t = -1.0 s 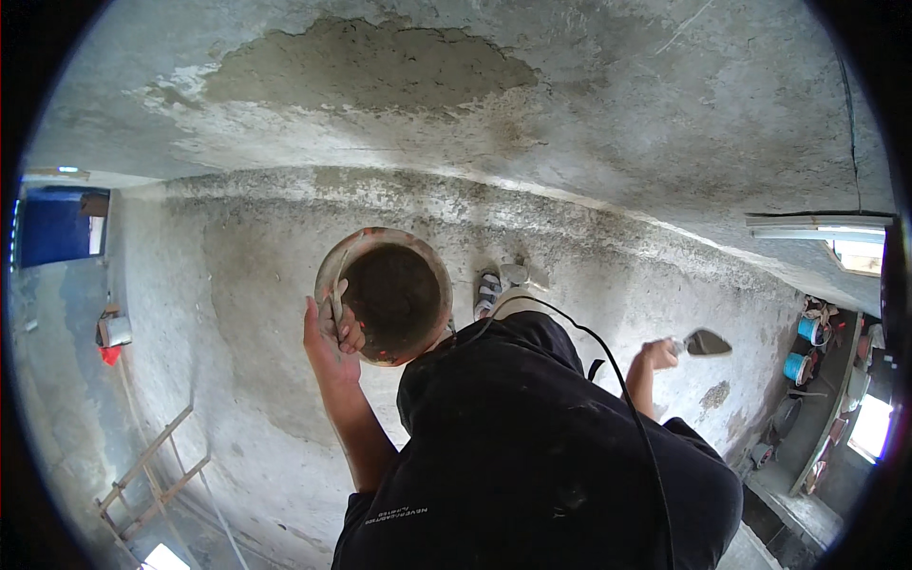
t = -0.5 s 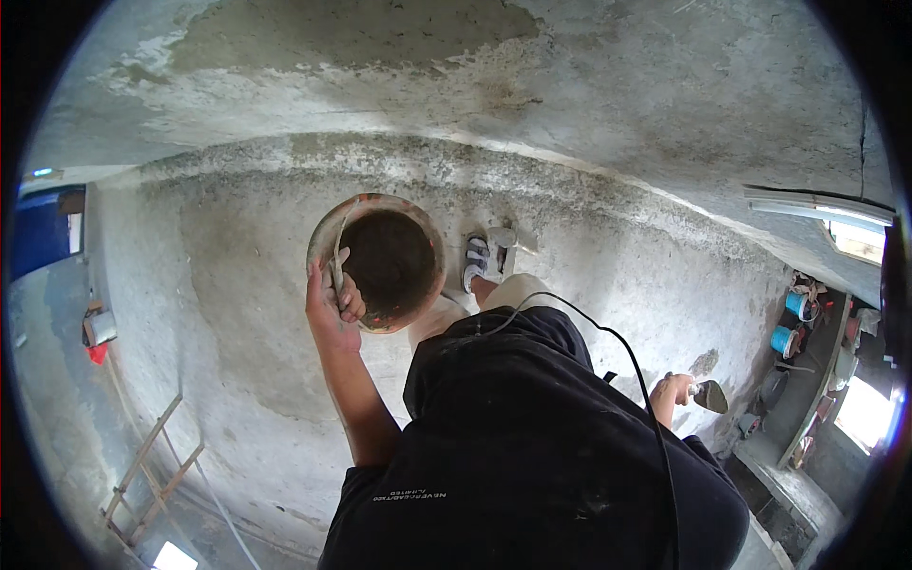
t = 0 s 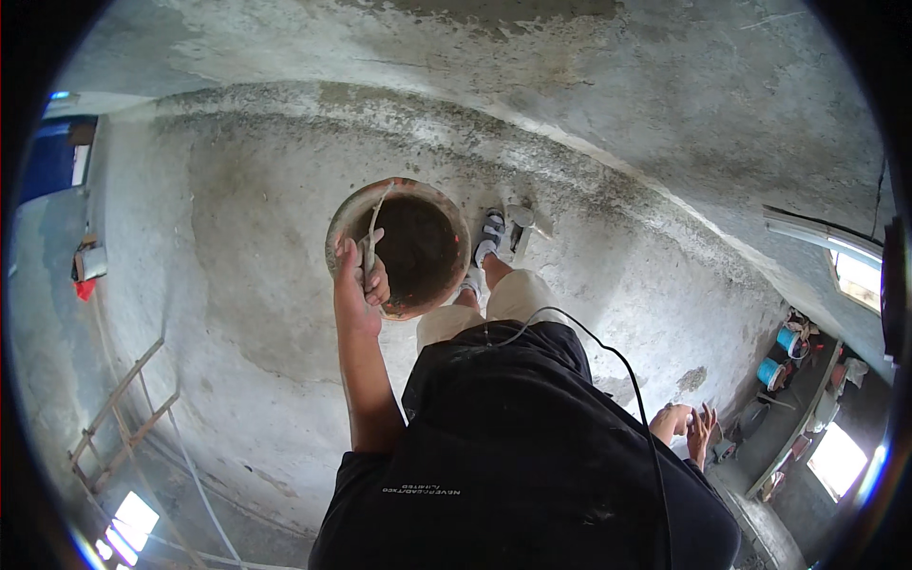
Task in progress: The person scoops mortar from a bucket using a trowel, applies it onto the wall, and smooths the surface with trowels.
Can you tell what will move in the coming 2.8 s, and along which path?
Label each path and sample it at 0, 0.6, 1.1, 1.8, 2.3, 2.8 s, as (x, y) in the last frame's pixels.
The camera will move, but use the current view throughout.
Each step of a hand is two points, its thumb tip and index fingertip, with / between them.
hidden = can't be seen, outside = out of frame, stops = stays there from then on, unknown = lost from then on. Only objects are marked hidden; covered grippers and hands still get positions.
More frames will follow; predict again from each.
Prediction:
mortar bucket with rope handle: (399, 248) (408, 246) (467, 240) (470, 232) (459, 227) (421, 260)
wooden-handled masonry trowel: (526, 219) (526, 219) (526, 219) (518, 216) (469, 233) (432, 261)
flat rectangular finishing trowel: (516, 238) (516, 238) (516, 238) (519, 233) (522, 229) (538, 233)
left hand: (343, 239)/(380, 233) (404, 267)/(417, 275) (441, 277)/(451, 281) (470, 255)/(477, 261) (432, 265)/(441, 272) (406, 289)/(413, 296)
right hand: (688, 410)/(681, 423) (639, 322)/(644, 323) (545, 243)/(549, 232) (540, 262)/(544, 268) (513, 247)/(521, 248) (523, 249)/(524, 252)

